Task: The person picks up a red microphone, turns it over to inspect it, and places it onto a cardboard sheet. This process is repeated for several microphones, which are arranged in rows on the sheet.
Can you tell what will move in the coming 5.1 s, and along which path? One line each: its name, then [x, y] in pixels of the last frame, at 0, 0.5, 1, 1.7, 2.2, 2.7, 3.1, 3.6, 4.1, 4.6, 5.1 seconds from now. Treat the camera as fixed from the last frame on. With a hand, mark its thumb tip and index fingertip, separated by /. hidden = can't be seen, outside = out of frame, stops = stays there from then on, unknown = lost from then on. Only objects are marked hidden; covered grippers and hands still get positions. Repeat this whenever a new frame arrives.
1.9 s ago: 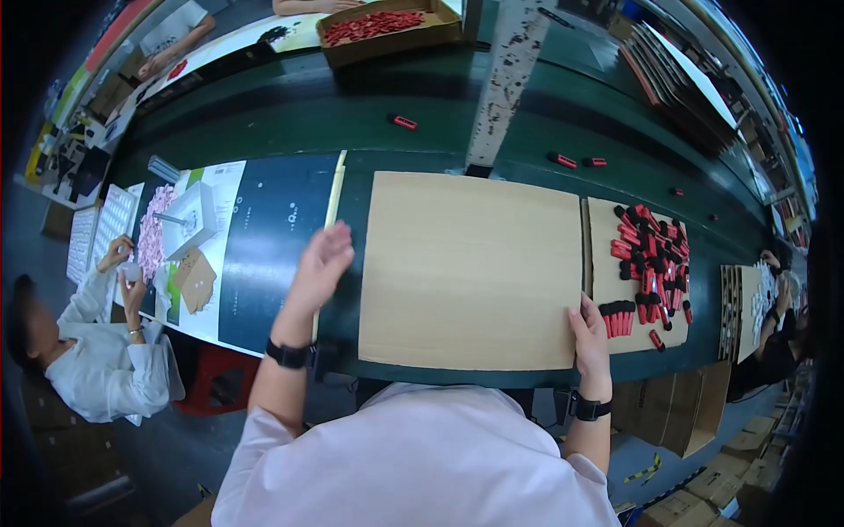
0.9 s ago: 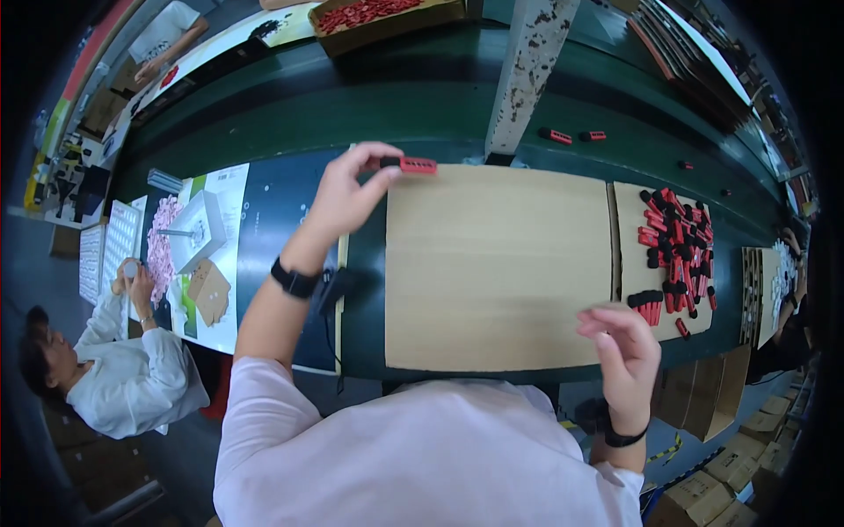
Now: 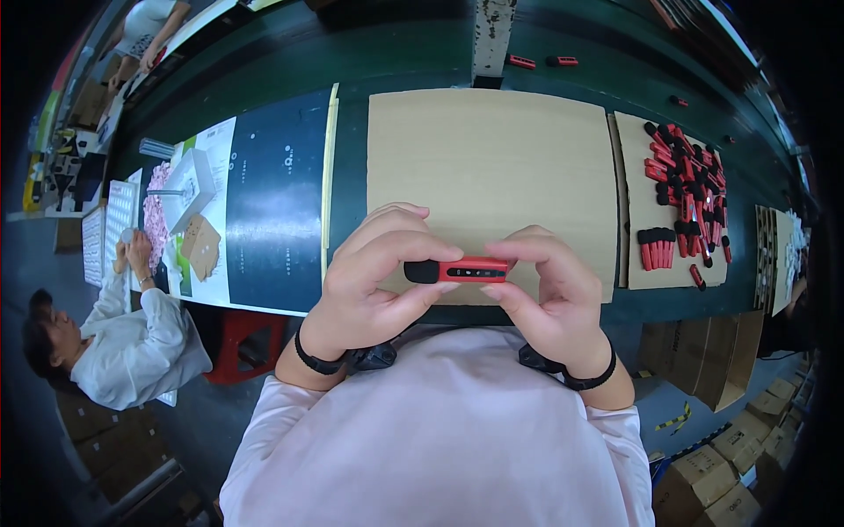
red microphone with black foam tip: [458, 270] [463, 265] [367, 149] [391, 110] stops
red microphone with black foam tip: [521, 61] [521, 61] [521, 61] [521, 61] [521, 61] [401, 46] [365, 43] [462, 205] [464, 207] [414, 162] [400, 104]
left hand: [448, 287]/[445, 255] [449, 288]/[439, 246] [375, 142]/[372, 123] [395, 98]/[393, 95] [388, 81]/[385, 77] [407, 65]/[407, 54] [387, 81]/[387, 71] [435, 222]/[437, 197] [438, 231]/[440, 202] [425, 179]/[427, 147] [408, 101]/[415, 92]
right hand: [487, 289]/[490, 255] [488, 286]/[493, 253] [573, 267]/[581, 229] [593, 263]/[594, 240] [595, 261]/[595, 240] [613, 277]/[618, 257] [578, 256]/[577, 231] [465, 235]/[467, 190] [469, 233]/[478, 199] [498, 224]/[498, 175] [545, 248]/[547, 212]

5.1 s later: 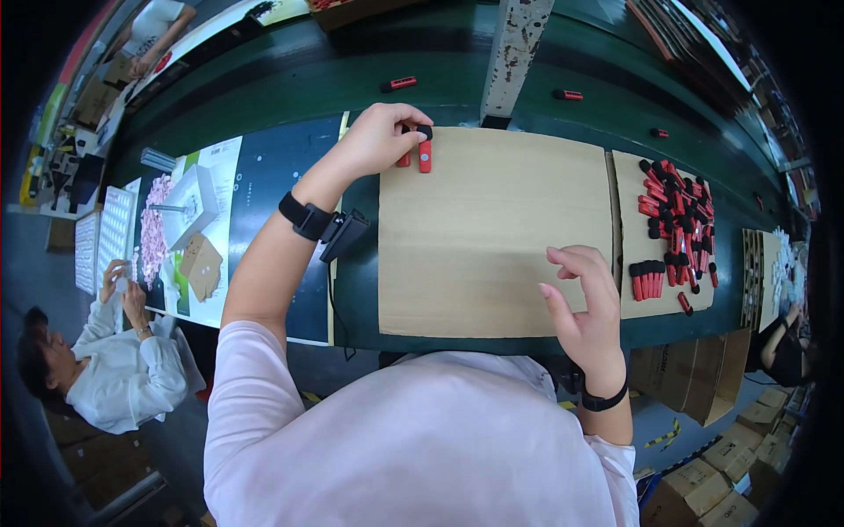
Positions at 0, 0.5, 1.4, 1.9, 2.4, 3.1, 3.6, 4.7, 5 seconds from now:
red microphone with black foam tip: [398, 83] [398, 83] [346, 87] [454, 217] [475, 288] [482, 287] [447, 173] [449, 146] [449, 146]
red microphone with black foam tip: [568, 95] [568, 95] [568, 95] [568, 95] [568, 95] [568, 95] [568, 95] [568, 95] [404, 71]
left hand: [419, 138]/[426, 128] [420, 131]/[424, 122] [341, 98]/[335, 88] [426, 233]/[427, 201] [450, 289]/[463, 259] [450, 291]/[451, 262] [434, 165]/[439, 144] [398, 89]/[395, 82] [386, 88]/[381, 79]
right hand: [548, 287]/[553, 255] [557, 292]/[561, 264] [578, 296]/[583, 273] [510, 276]/[511, 241] [497, 297]/[501, 265] [493, 300]/[501, 273] [537, 292]/[541, 259] [581, 299]/[585, 279] [592, 302]/[596, 283]

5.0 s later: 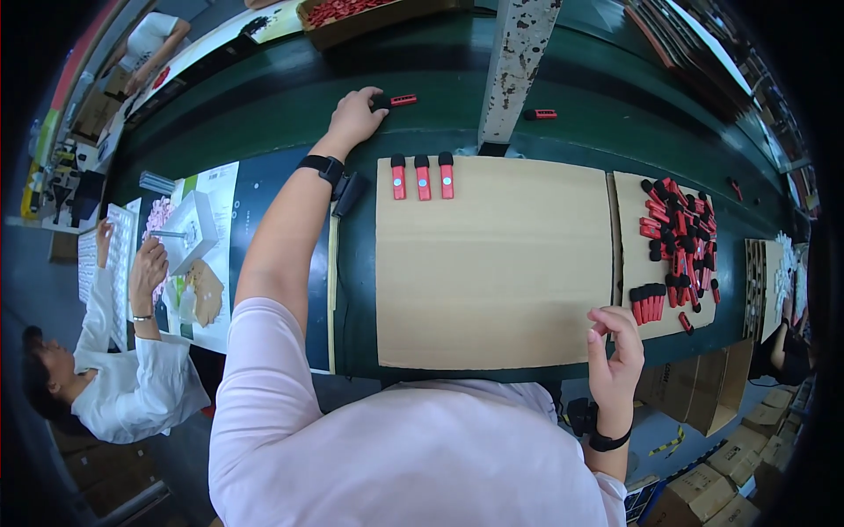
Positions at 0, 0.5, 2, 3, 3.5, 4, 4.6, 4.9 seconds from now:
red microphone with black foam tip: [397, 100] [398, 137] [487, 331] [476, 178] stops
red microphone with black foam tip: [541, 115] [541, 115] [541, 115] [541, 115] [541, 115] [402, 102] [506, 301] [505, 321]
left hand: [383, 107]/[378, 97] [377, 139]/[373, 126] [459, 330]/[461, 296] [468, 147]/[468, 139] [395, 113]/[392, 103] [377, 111]/[374, 102] [465, 312]/[480, 278] [475, 321]/[494, 295]
right hand: [590, 332]/[594, 314] [566, 318]/[568, 298] [499, 330]/[508, 312] [557, 330]/[564, 309] [580, 335]/[585, 317] [574, 329]/[578, 310] [518, 319]/[522, 284] [516, 331]/[524, 296]

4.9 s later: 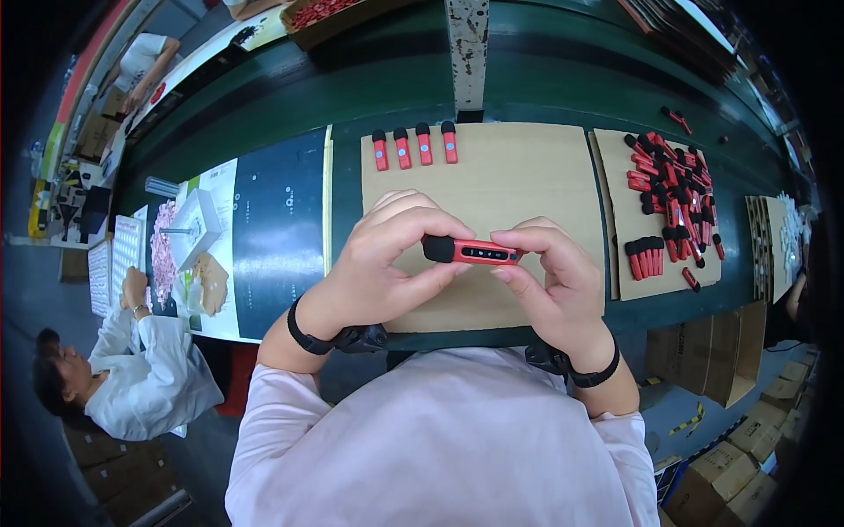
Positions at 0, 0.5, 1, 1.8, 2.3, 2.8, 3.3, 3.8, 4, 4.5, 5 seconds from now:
red microphone with black foam tip: [471, 252] [480, 261] [456, 251] [478, 142] stops
red microphone with black foam tip: [633, 261] [633, 261] [633, 261] [633, 261] [633, 261] [632, 261] [615, 254] [537, 264] [529, 267] [534, 268] [539, 269]
left hand: [452, 268]/[465, 236] [464, 276]/[474, 239] [444, 248]/[447, 220] [468, 127]/[469, 119] [462, 123]/[462, 111] [471, 225]/[486, 204] [502, 252]/[517, 226] [515, 282]/[532, 245] [511, 284]/[529, 249] [515, 285]/[536, 253] [523, 284]/[532, 253]
right hand: [495, 274]/[496, 236] [492, 278]/[497, 252] [485, 276]/[488, 240] [549, 290]/[551, 271] [573, 283]/[578, 269] [635, 273]/[644, 268] [616, 273]/[626, 262] [555, 285]/[569, 258] [545, 287]/[559, 257] [539, 290]/[548, 257] [540, 282]/[554, 256]

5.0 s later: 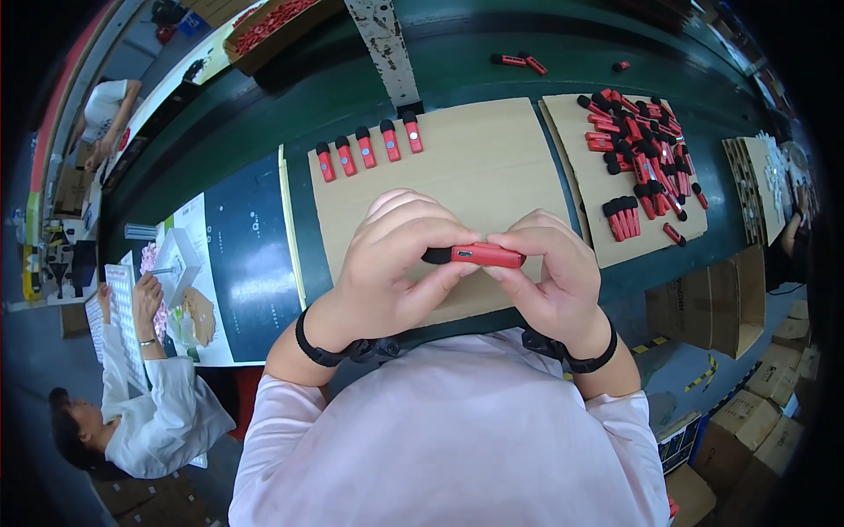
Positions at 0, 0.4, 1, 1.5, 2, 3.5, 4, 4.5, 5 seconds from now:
red microphone with black foam tip: [475, 256] [451, 241] [444, 235] [468, 139] [458, 129] [438, 126] stops
red microphone with black foam tip: [508, 59] [508, 59] [508, 59] [508, 59] [508, 59] [385, 197] [342, 261] [382, 255] [387, 262]
red microphone with black foam tip: [533, 63] [533, 63] [533, 63] [533, 63] [533, 63] [437, 207] [462, 221] [454, 241] [458, 250]
left hand: [469, 273]/[469, 239] [439, 251]/[434, 203] [428, 233]/[418, 184] [308, 179]/[306, 175] [319, 178]/[318, 173] [364, 227]/[361, 193] [394, 267]/[388, 241] [417, 277]/[407, 241] [418, 274]/[409, 246]
right hand: [488, 267]/[494, 238] [476, 271]/[473, 237] [460, 230]/[445, 212] [469, 121]/[466, 111] [456, 108]/[455, 107] [453, 209]/[443, 193] [479, 217]/[455, 200] [446, 265]/[441, 235] [446, 273]/[442, 239]

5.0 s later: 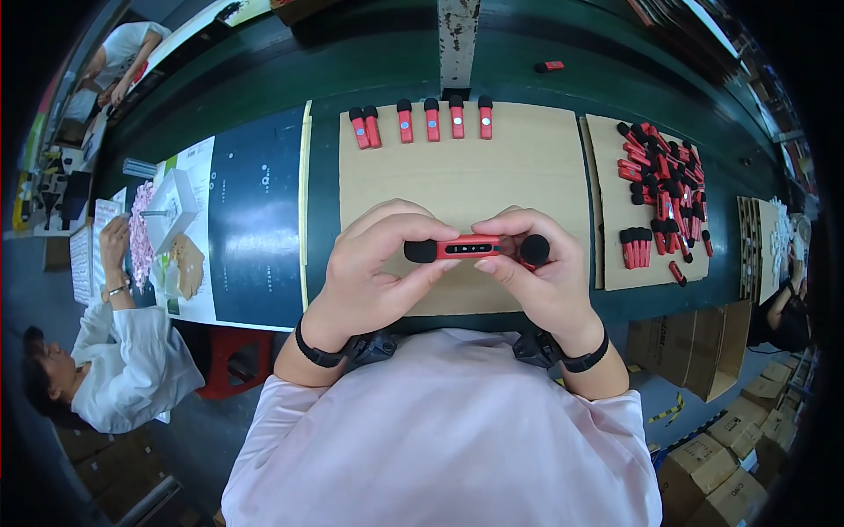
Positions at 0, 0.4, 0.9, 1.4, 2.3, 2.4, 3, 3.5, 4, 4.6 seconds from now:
red microphone with black foam tip: [452, 248] [466, 242] [477, 249] [381, 228] [368, 177] [365, 177] stops
red microphone with black foam tip: [533, 252] [531, 247] [542, 271] [508, 251] [532, 249] [526, 246] [455, 241] [459, 238] [447, 232] [488, 155]
left hand: [448, 262]/[449, 232] [462, 263]/[465, 227] [471, 265]/[468, 240] [381, 228]/[366, 202] [360, 165]/[357, 152] [357, 168]/[351, 155] [427, 259]/[430, 226] [424, 252]/[427, 228] [422, 244]/[418, 226] [365, 189]/[359, 169]
right hand: [477, 267]/[479, 231] [486, 253]/[488, 236] [490, 258]/[497, 240] [492, 258]/[484, 231] [525, 261]/[535, 244] [519, 258]/[529, 241] [455, 254]/[457, 223] [461, 260]/[465, 231] [452, 251]/[458, 230] [492, 177]/[504, 179]

